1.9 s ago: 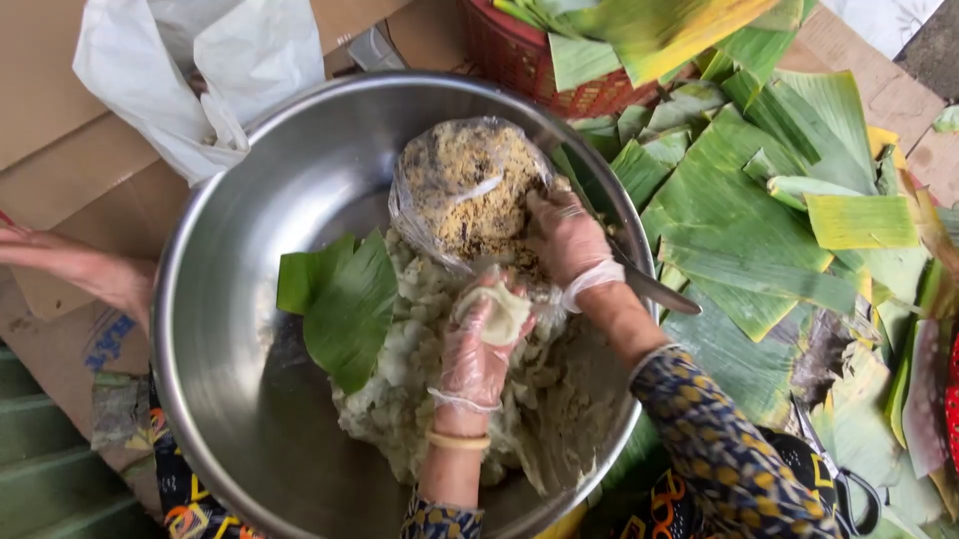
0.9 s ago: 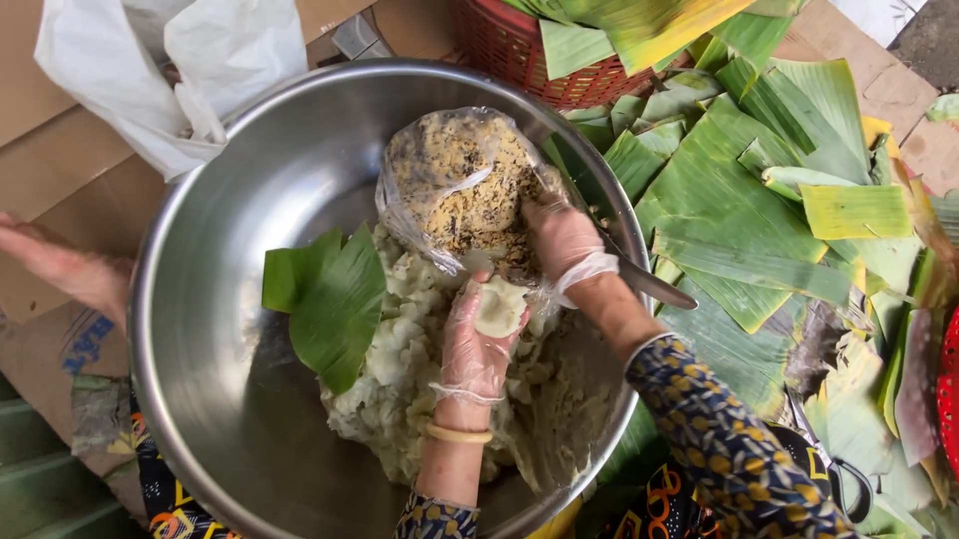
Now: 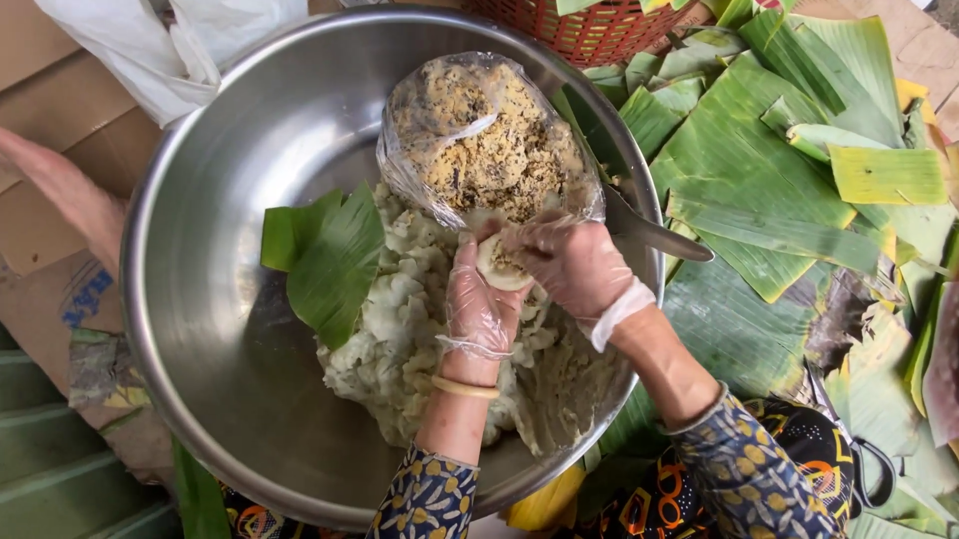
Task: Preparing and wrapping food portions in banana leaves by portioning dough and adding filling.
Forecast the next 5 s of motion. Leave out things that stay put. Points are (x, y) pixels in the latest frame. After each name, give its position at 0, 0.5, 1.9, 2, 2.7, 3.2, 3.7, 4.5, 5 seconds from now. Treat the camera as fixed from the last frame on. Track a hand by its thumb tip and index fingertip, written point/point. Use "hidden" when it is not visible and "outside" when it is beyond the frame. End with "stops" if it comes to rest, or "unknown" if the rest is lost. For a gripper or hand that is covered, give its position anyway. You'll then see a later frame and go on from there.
large dark green banana leaf piece: (337, 266) (337, 266) (343, 258) (340, 257) (559, 236) (507, 250) (488, 266) (479, 276) (506, 275)
small white dough portion: (502, 264) (510, 269) (560, 296) (565, 296) (540, 276) (519, 260) (489, 287) hidden hidden
left hand: (474, 230)/(497, 221) (490, 233)/(506, 215) (312, 272)/(282, 286) (289, 248)/(280, 259) (531, 226)/(541, 210) (443, 235)/(499, 210) (462, 249)/(495, 237) (479, 260)/(470, 248) (471, 242)/(502, 243)
right hand: (512, 261)/(511, 250) (495, 265)/(482, 234) (549, 253)/(548, 249) (556, 265)/(550, 242) (518, 266)/(506, 220) (513, 282)/(507, 231) (529, 320)/(536, 230) (506, 316)/(502, 319) (506, 285)/(490, 286)

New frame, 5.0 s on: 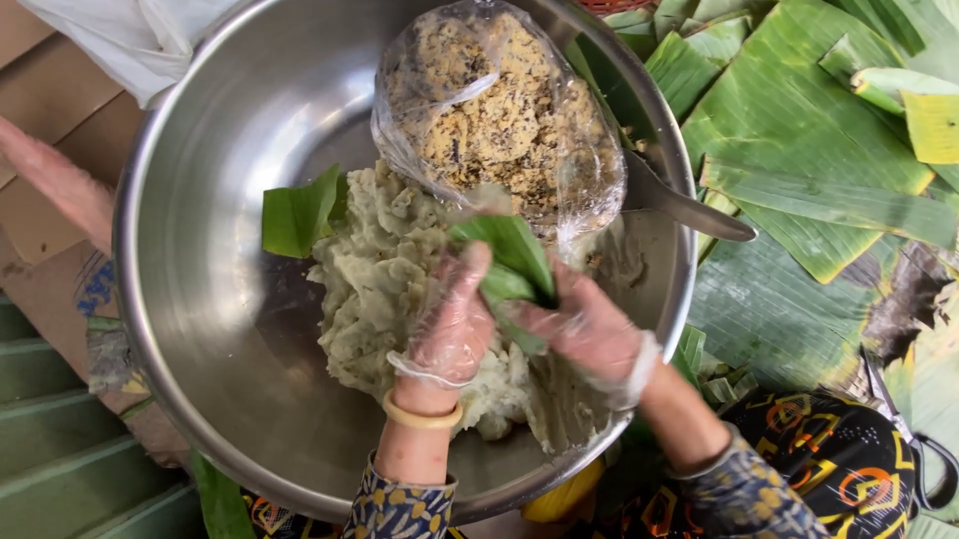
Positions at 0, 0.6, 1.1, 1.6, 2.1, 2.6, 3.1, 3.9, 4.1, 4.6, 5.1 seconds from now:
large dark green banana leaf piece: (506, 266) (472, 298) outside hidden hidden hidden hidden hidden hidden hidden hidden
small bright green banana leaf piece: (301, 216) (301, 216) (301, 216) (301, 216) (301, 216) (284, 181) (510, 271) (486, 243) stops
metal serving spoon: (685, 211) (685, 211) (685, 211) (679, 212) (673, 213) (664, 231) stops
left hand: (465, 231)/(502, 230) (449, 228)/(460, 269) (420, 250)/(474, 210) (602, 397)/(622, 367) (742, 483)/(672, 439) (272, 209)/(265, 202) (481, 234)/(474, 209) (502, 244)/(515, 236) (501, 252)/(512, 236) (493, 244)/(518, 226) (492, 236)/(497, 230)
right hand: (503, 279)/(488, 280) (470, 328)/(484, 278) outside outside (734, 269)/(691, 221) (557, 363)/(530, 328) (534, 359)/(523, 298) (502, 426)/(462, 390) (484, 483)/(495, 485) (488, 312)/(491, 272) (519, 302)/(498, 259)

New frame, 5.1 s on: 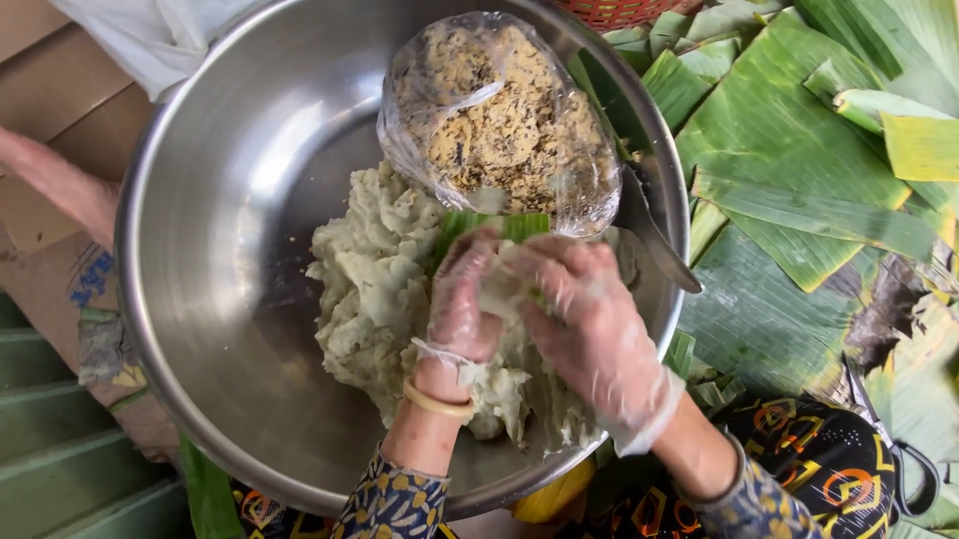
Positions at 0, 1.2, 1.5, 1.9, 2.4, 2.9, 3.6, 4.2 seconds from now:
small white dough portion: (505, 284) (459, 279) (472, 259) (490, 244) (498, 266) (504, 258) (513, 245) (504, 247)
left hand: (496, 237)/(501, 232) (441, 241)/(435, 218) (434, 218)/(443, 194) (435, 191)/(469, 179) (485, 205)/(487, 183) (484, 245)/(494, 190) (470, 203)/(465, 158) (491, 226)/(480, 183)
right hand: (522, 300)/(504, 256) (544, 187)/(536, 181) (563, 185)/(546, 186) (538, 192)/(521, 180) (513, 235)/(511, 203) (497, 232)/(505, 160) (520, 235)/(528, 176) (508, 232)/(494, 192)

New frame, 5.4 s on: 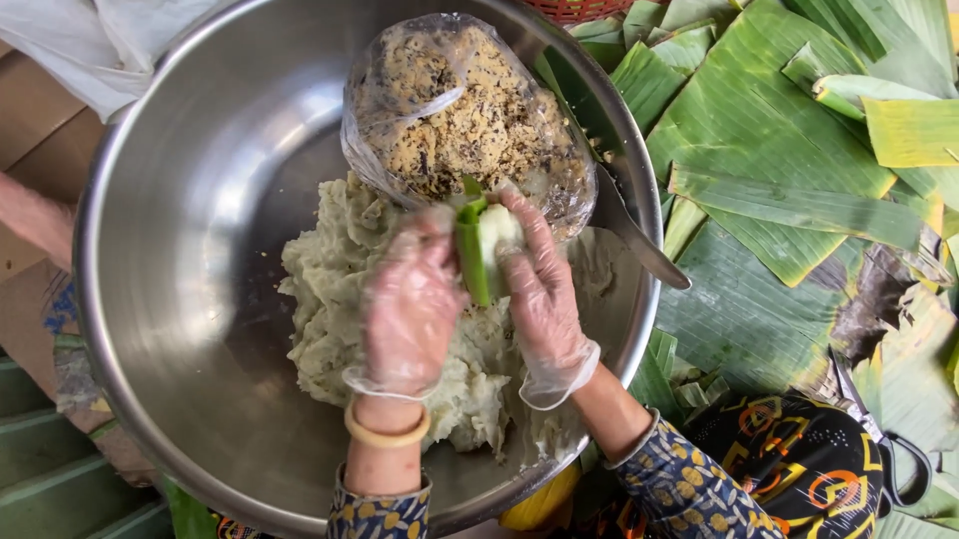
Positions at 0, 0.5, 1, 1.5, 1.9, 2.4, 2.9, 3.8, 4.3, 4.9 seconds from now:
small bright green banana leaf piece: (472, 244) (453, 255) (442, 278) (465, 265) (453, 249) (429, 255) (449, 260) (457, 247) stops
small white dough portion: (496, 240) (473, 243) hidden hidden hidden (443, 282) (447, 268) (455, 241) stops
left hand: (417, 224)/(450, 207) (439, 215)/(454, 207) (434, 220)/(454, 206) (444, 225)/(470, 227) (453, 223)/(455, 215) (419, 235)/(432, 233) (449, 227)/(461, 210) (437, 218)/(460, 223) (436, 204)/(457, 209) (440, 212)/(462, 209)
right hand: (510, 247)/(507, 191) (472, 275)/(467, 203) (461, 316)/(436, 231) (465, 274)/(454, 255) (448, 294)/(460, 236) (461, 297)/(440, 238) (472, 316)/(441, 236) (471, 275)/(462, 259) (468, 278)/(458, 262) (468, 279)/(456, 264)

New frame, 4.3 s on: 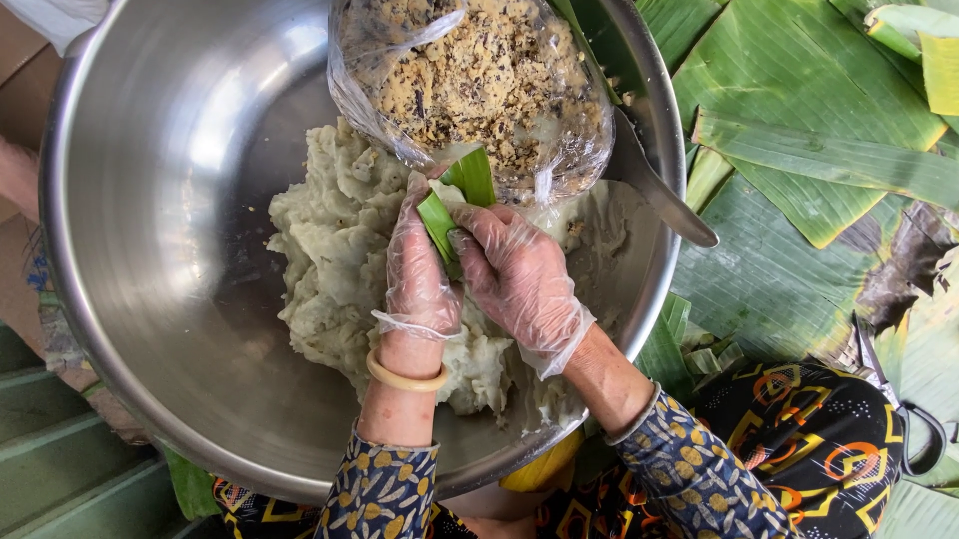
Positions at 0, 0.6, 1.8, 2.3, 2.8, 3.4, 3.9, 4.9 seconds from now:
left hand: (426, 153)/(451, 161) (431, 164)/(457, 161) (433, 167)/(458, 166) (447, 170)/(464, 156) (440, 162)/(454, 163) (428, 186)/(446, 169) (431, 181)/(451, 168) (430, 184)/(459, 184)
right hand: (463, 238)/(452, 221) (463, 239)/(450, 222) (465, 238)/(454, 219) (460, 239)/(448, 203) (476, 221)/(457, 192) (462, 225)/(446, 203) stops

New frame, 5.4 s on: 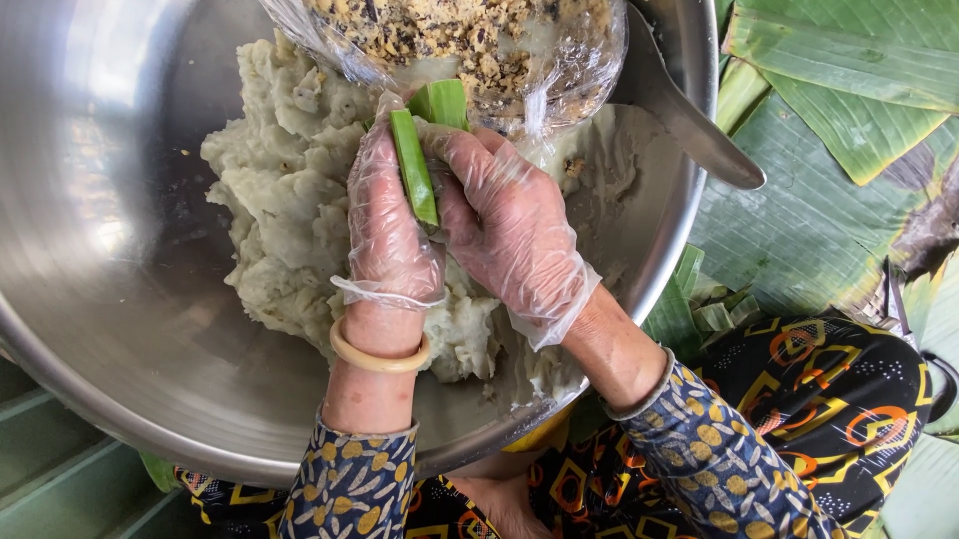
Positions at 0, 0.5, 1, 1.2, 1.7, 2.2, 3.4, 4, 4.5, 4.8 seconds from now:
small bright green banana leaf piece: (420, 150) (422, 150) (422, 149) (422, 148) (421, 149) (420, 146) (415, 131) (416, 138) (441, 145) (419, 132)
left hand: (388, 114)/(421, 103) (385, 128)/(416, 104) (383, 129)/(419, 93) (382, 137)/(403, 96) (384, 125)/(418, 98) (380, 128)/(417, 95) (408, 68)/(386, 71) (375, 61)/(373, 64) (379, 104)/(395, 72) (413, 92)/(400, 90)
right hand: (438, 167)/(415, 141) (439, 168)/(417, 140) (443, 171)/(418, 128) (445, 172)/(419, 128) (440, 169)/(416, 129) (442, 165)/(415, 128) (429, 170)/(439, 161) (395, 197)/(417, 151) (423, 185)/(441, 180) (415, 185)/(397, 131)

